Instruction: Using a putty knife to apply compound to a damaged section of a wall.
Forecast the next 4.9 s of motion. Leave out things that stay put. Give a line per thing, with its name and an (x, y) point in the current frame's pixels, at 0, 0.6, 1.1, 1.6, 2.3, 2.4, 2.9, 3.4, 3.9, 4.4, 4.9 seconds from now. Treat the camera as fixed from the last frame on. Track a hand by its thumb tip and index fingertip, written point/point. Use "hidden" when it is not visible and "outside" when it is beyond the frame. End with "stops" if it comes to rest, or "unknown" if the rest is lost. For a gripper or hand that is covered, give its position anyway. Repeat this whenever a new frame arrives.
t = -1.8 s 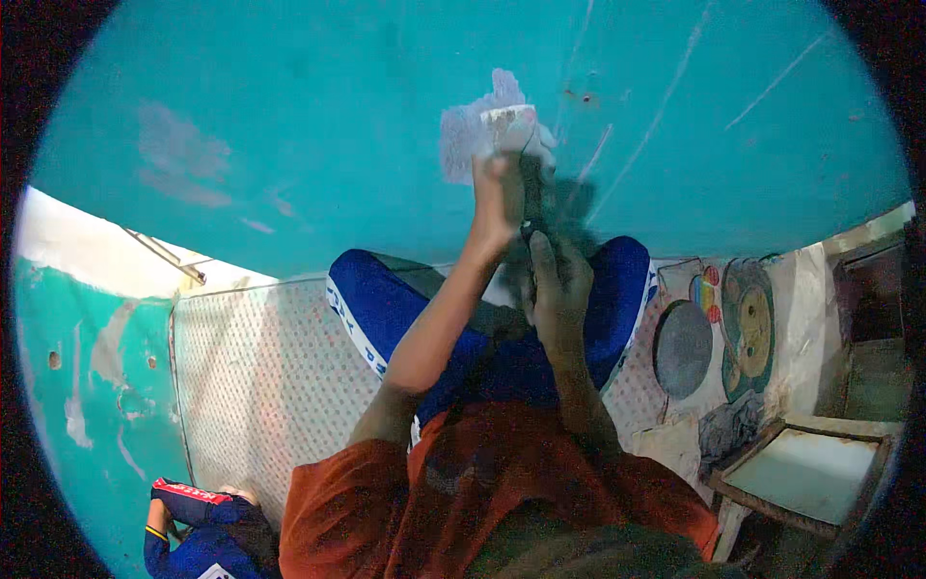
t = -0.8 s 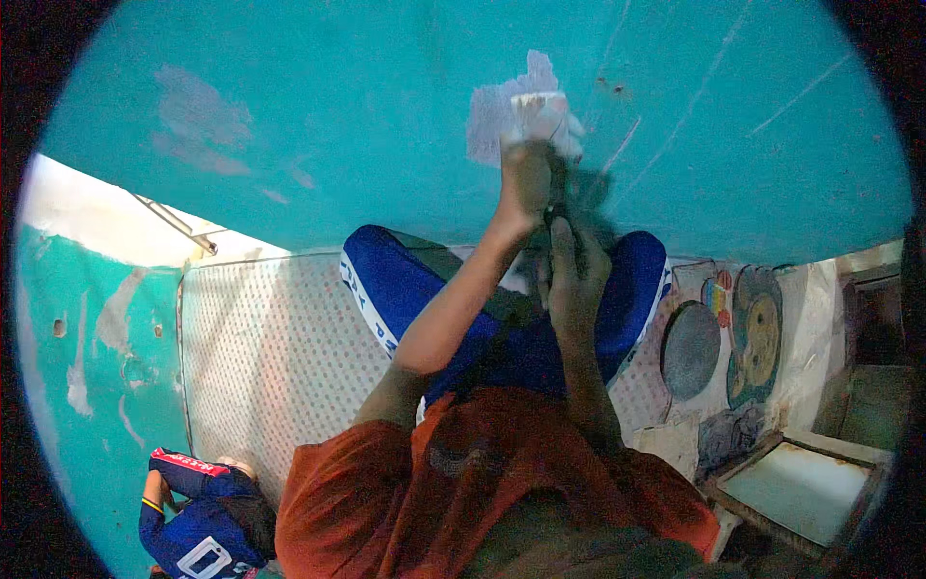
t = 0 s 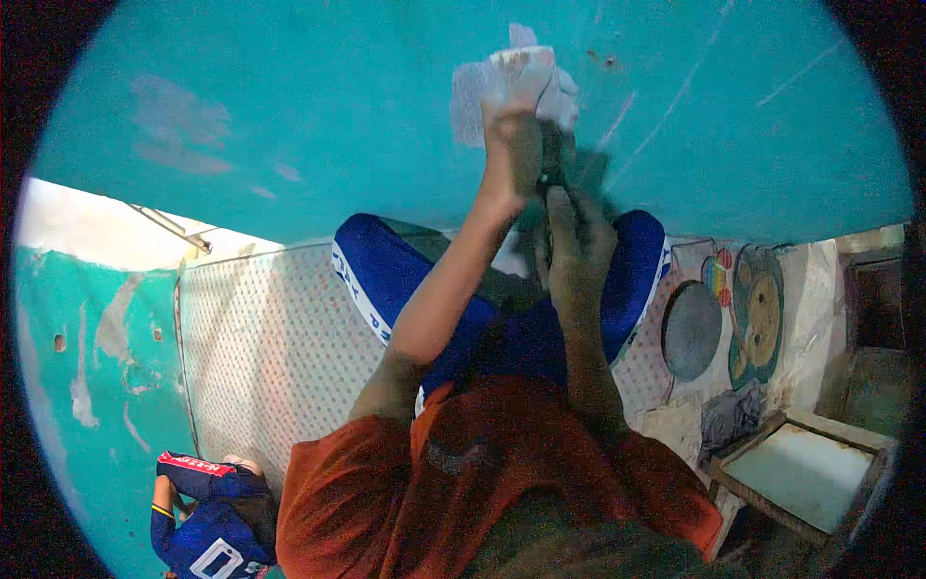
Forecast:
putty knife with black handle: (550, 162) (553, 163) (549, 180) (550, 180) (547, 179) (547, 166) (552, 177) (544, 181) (553, 166) (549, 172) (545, 187)
left hand: (533, 86)/(555, 110) (537, 108)/(550, 105) (536, 93)/(557, 112) (527, 115)/(532, 114) (529, 102)/(549, 109) (542, 101)/(558, 107) (539, 97)/(557, 110) (536, 95)/(556, 112) (539, 94)/(561, 100) (518, 86)/(549, 109) (519, 107)/(548, 121)
right hand: (554, 192)/(540, 209) (560, 198)/(546, 212) (557, 208)/(546, 225) (555, 212)/(541, 227) (554, 209)/(535, 228) (555, 198)/(537, 219) (555, 206)/(542, 224) (552, 206)/(536, 220) (564, 199)/(547, 208) (554, 202)/(539, 222) (551, 214)/(538, 233)

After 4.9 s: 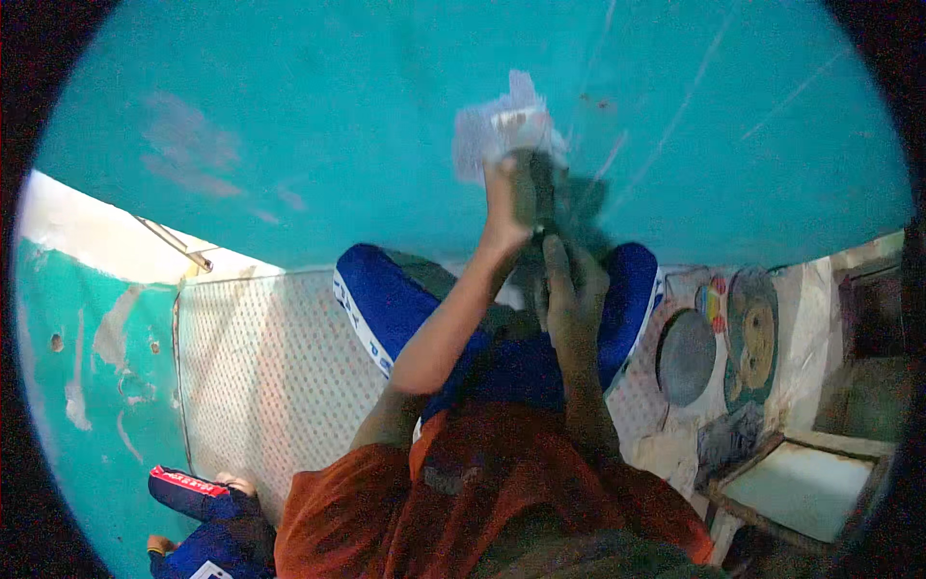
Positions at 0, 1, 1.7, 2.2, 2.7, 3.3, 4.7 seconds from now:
putty knife with black handle: (544, 210) (556, 190) (528, 238) (534, 255) (558, 212) stops
left hand: (519, 131)/(547, 144) (537, 88)/(559, 112) (520, 162)/(536, 178) (524, 198)/(534, 190) (544, 112)/(584, 120) (543, 112)/(569, 123) (549, 117)/(563, 121)
right hand: (549, 237)/(537, 255) (559, 228)/(554, 236) (530, 271)/(533, 266) (537, 291)/(525, 294) (552, 268)/(555, 268) (569, 254)/(557, 274) (575, 251)/(561, 279)

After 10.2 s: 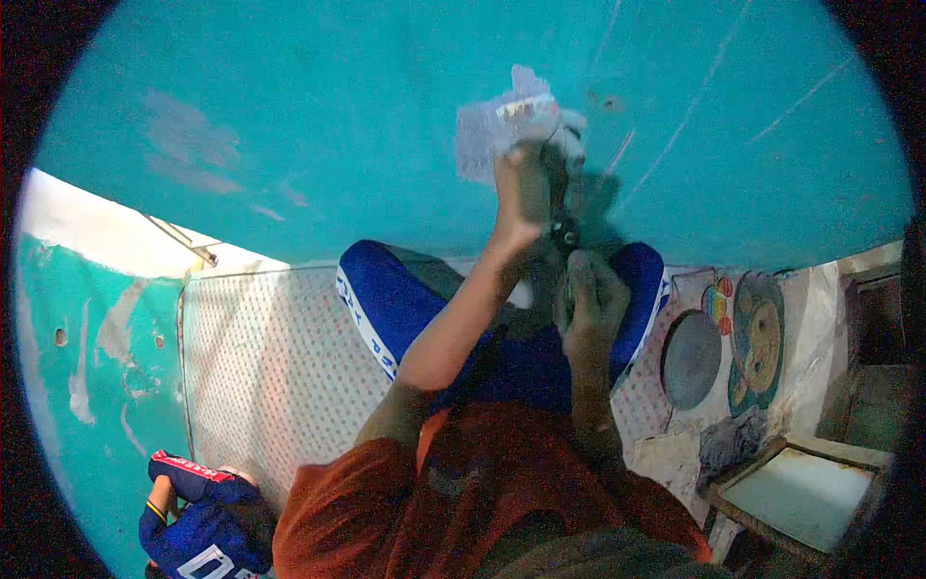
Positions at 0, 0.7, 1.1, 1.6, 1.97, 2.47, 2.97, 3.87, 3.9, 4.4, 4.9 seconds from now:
left hand: (541, 104)/(573, 122) (543, 94)/(577, 114) (532, 93)/(565, 110) (543, 100)/(574, 115) (545, 99)/(578, 113) (547, 112)/(576, 130) (549, 117)/(572, 136) (559, 142)/(569, 134) (570, 148)/(572, 134) (540, 112)/(564, 123) (539, 113)/(571, 126)

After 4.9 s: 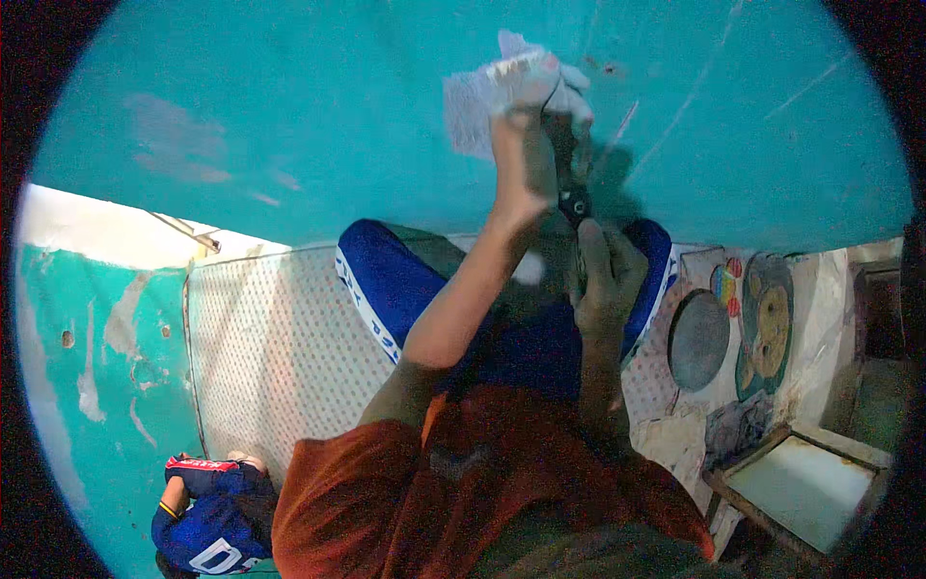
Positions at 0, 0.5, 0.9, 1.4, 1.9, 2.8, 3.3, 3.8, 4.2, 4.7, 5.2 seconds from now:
putty knife with black handle: (569, 181) (572, 179) (569, 179) (570, 158) (564, 189) (567, 195) (569, 195) (572, 195) (579, 192) (572, 201) (568, 198)
left hand: (536, 82)/(571, 96) (540, 64)/(575, 82) (537, 79)/(570, 95) (533, 53)/(569, 71) (543, 86)/(572, 97) (532, 91)/(562, 109) (548, 89)/(573, 104) (553, 93)/(579, 112) stops
right hand: (577, 232)/(573, 257) (578, 233)/(575, 255) (589, 229)/(576, 254) (586, 206)/(576, 243) (582, 228)/(568, 253) (584, 236)/(572, 268) (588, 234)/(576, 268) (589, 233)/(578, 261) (595, 235)/(585, 265) (587, 240)/(578, 262) (584, 232)/(570, 253)

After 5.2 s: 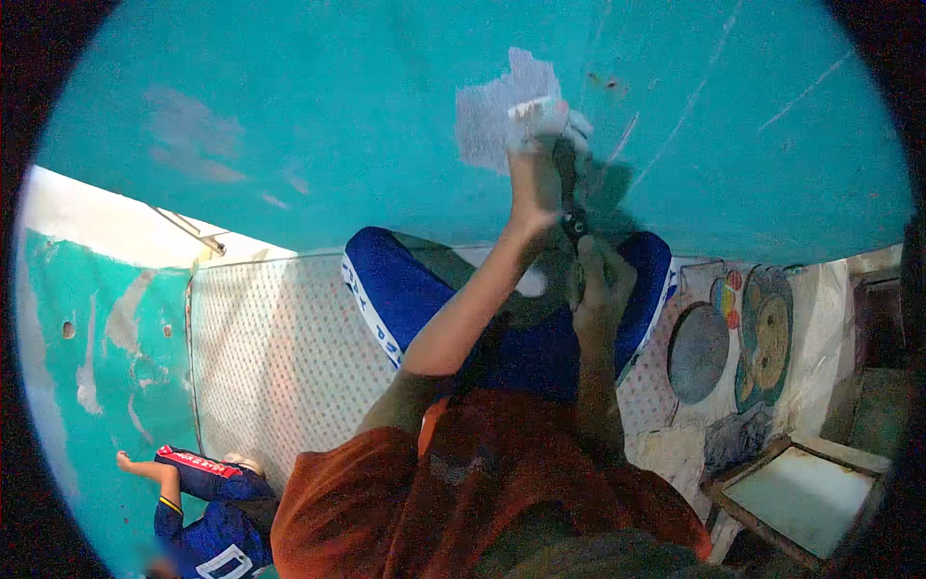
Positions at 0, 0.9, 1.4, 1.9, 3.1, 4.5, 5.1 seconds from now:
putty knife with black handle: (569, 204) (571, 188) (577, 190) (532, 240) (563, 214) (557, 193) (544, 268)
left hand: (556, 103)/(578, 124) (540, 88)/(571, 107) (549, 80)/(583, 104) (544, 164)/(540, 165) (552, 126)/(570, 142) (541, 125)/(559, 124) (491, 97)/(446, 53)
right hand: (584, 237)/(571, 258) (588, 234)/(577, 263) (592, 227)/(584, 252) (551, 262)/(528, 276) (576, 239)/(563, 262) (567, 224)/(554, 246) (546, 291)/(552, 277)

